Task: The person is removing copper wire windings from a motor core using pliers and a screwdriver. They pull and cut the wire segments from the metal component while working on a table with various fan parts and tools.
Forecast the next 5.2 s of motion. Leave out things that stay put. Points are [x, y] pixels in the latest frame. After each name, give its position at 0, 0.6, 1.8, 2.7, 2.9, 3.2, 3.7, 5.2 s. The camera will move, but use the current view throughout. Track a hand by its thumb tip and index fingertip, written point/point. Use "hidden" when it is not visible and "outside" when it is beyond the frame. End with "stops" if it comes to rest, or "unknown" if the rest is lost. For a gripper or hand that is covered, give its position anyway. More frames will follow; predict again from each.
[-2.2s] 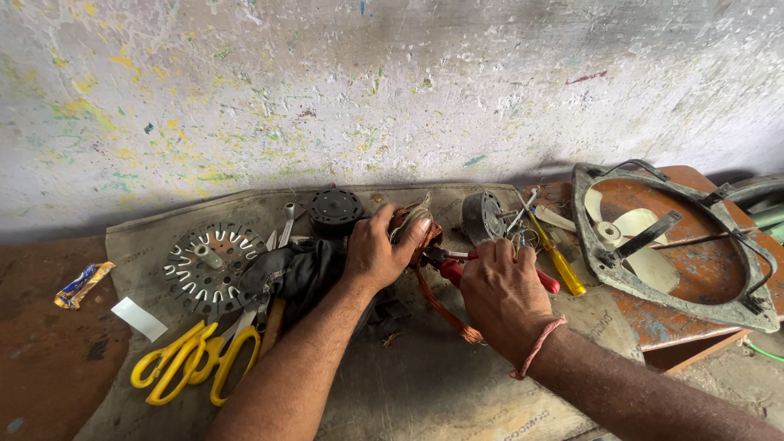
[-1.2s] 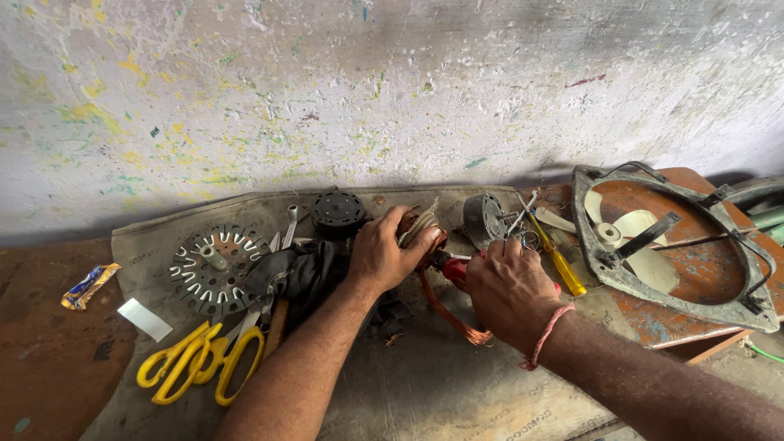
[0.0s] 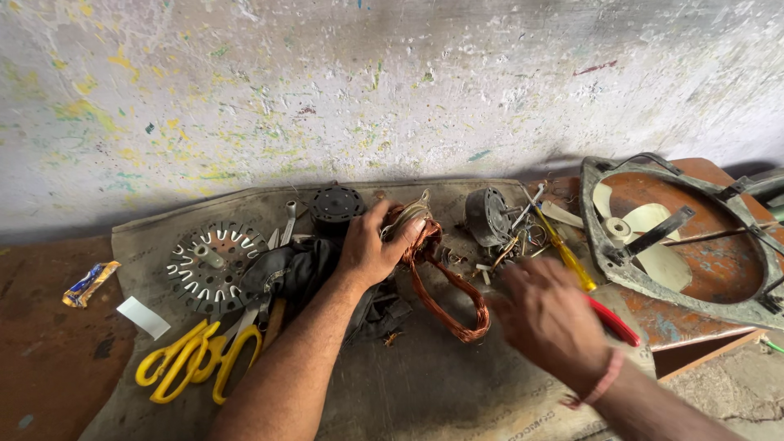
yellow-handled screwdriver: [567, 256] [567, 256] [567, 256] [567, 256] [567, 256] [567, 256] [567, 256] [550, 234]
left hand: [418, 228]/[391, 204] [415, 226]/[400, 204] [354, 194]/[353, 163] [410, 218]/[401, 209] [412, 218]/[402, 208] [415, 217]/[404, 209] [409, 215]/[397, 208] [416, 217]/[405, 208]
right hand: [489, 300]/[509, 287] [434, 271]/[430, 258] [411, 246]/[410, 200] [422, 283]/[424, 253] [420, 269]/[419, 249] [422, 270]/[418, 254] [421, 275]/[419, 259] [562, 244]/[561, 241]

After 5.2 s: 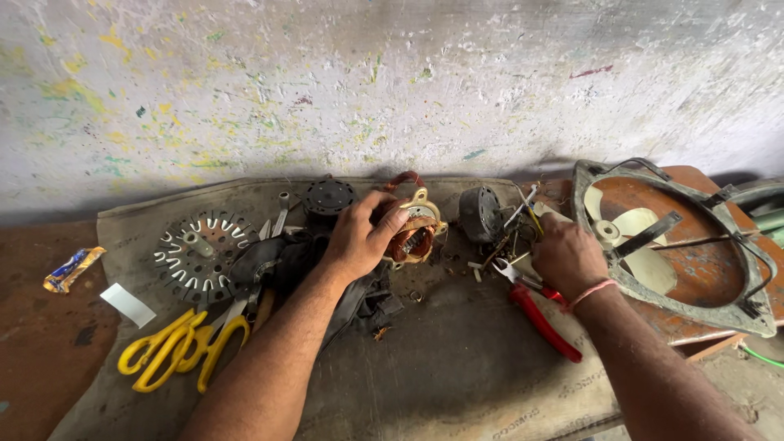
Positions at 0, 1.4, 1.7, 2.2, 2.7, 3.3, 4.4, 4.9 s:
yellow-handled screwdriver: [540, 233] [461, 354] stops
right hand: [551, 244]/[550, 240] [438, 304]/[429, 265] stops

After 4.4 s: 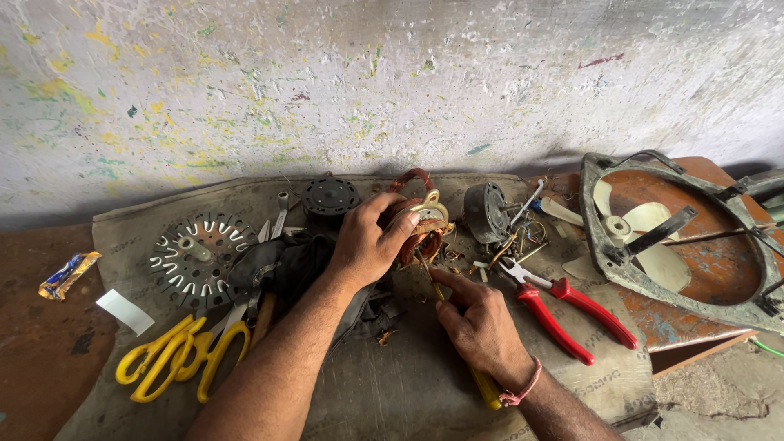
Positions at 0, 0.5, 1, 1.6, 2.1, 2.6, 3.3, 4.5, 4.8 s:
motor core with copper windings: [421, 229] [423, 229] [422, 230] [422, 229] [422, 229] [412, 223] stops
yellow-handled screwdriver: [474, 367] [474, 368] [474, 369] [475, 369] [474, 368] [481, 348] [483, 343] [499, 319] [499, 315]
left hand: [415, 216]/[406, 204] [415, 216]/[406, 205] [416, 217]/[406, 205] [415, 217]/[406, 206] [416, 217]/[406, 204] [396, 201]/[391, 199] stops
right hand: [444, 308]/[435, 269] [444, 308]/[435, 269] [445, 307]/[436, 269] [446, 308]/[435, 270] [446, 308]/[435, 270] [447, 272]/[444, 241] [426, 273]/[417, 242] [428, 267]/[412, 244] [430, 267]/[416, 246]

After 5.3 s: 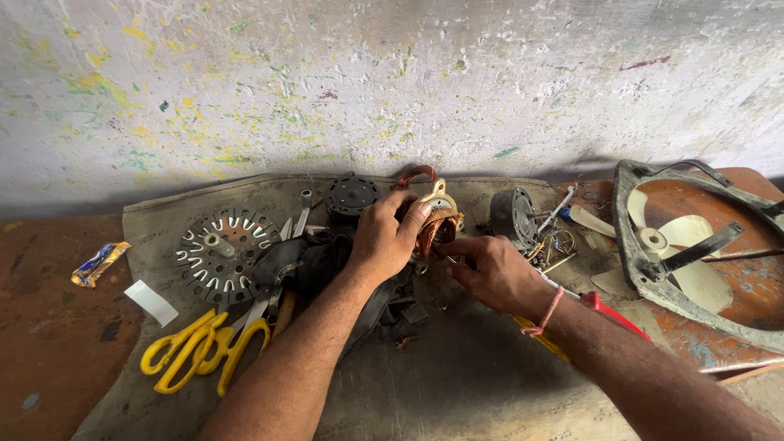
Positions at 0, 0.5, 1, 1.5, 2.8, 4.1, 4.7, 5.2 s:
motor core with copper windings: [435, 223] [436, 223] [435, 222] [435, 223] [444, 227] [441, 238] [420, 233] [434, 249]
yellow-handled screwdriver: [524, 325] [525, 334] [528, 323] [528, 322] [556, 361] [585, 292] stops
left hand: [427, 205]/[418, 203] [427, 204]/[417, 198] [427, 204]/[418, 201] [426, 204]/[418, 203] [433, 208]/[421, 194] [420, 220]/[407, 188] [420, 225]/[415, 186] [442, 232]/[453, 208]
right hand: [453, 271]/[438, 249] [457, 274]/[444, 248] [457, 274]/[444, 250] [453, 275]/[444, 250] [478, 285]/[468, 252] [436, 268]/[450, 220] [394, 294]/[438, 251] [454, 288]/[455, 273]

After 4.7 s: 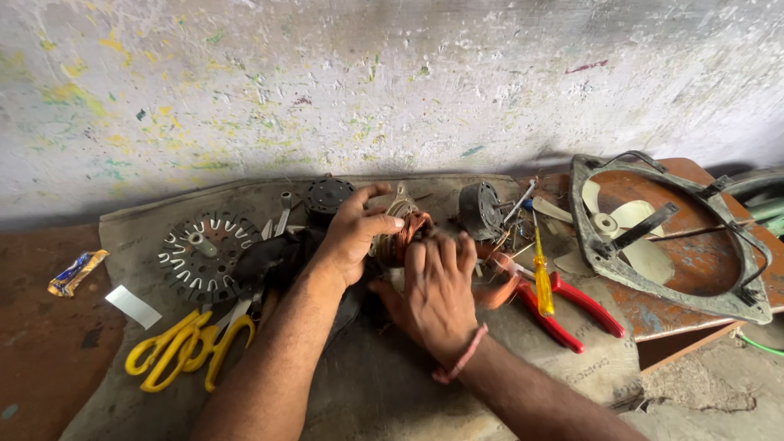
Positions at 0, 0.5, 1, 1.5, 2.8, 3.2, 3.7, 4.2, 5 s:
motor core with copper windings: [399, 230] [413, 246] [416, 233] [415, 234] [429, 230] stops
yellow-handled screwdriver: [541, 276] [541, 276] [541, 276] [541, 276] [631, 291] [535, 275] [533, 259] [532, 250] [524, 280]
left hand: [399, 223]/[395, 190] [420, 230]/[430, 210] [414, 232]/[391, 194] [409, 230]/[400, 202] [440, 210]/[432, 202] [439, 205]/[426, 197] [438, 202]/[425, 196] stops
right hand: [377, 286]/[416, 245] [433, 281]/[434, 268] [443, 276]/[433, 261] [438, 276]/[436, 269] [549, 257]/[526, 242] [453, 268]/[449, 233] [451, 266]/[447, 247] [454, 271]/[447, 246] [455, 263]/[458, 251]

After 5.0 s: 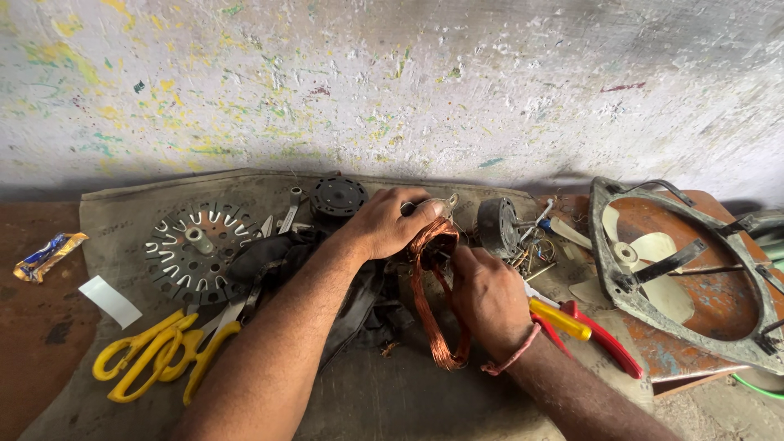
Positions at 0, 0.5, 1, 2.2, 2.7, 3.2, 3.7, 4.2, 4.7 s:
yellow-handled screwdriver: [541, 309] [550, 293] [547, 307] [562, 311] [632, 298] stops
grey round motor housing: [497, 227] [497, 227] [497, 227] [497, 227] [497, 227] [489, 243] [495, 236] [551, 225] [548, 234]
right hand: [455, 277]/[459, 265] [455, 275]/[454, 264] [456, 277]/[457, 267] [447, 272]/[454, 258] [552, 205]/[543, 218] [508, 258]/[512, 256] [513, 242]/[508, 239] [544, 239]/[555, 238] [431, 277]/[435, 266]

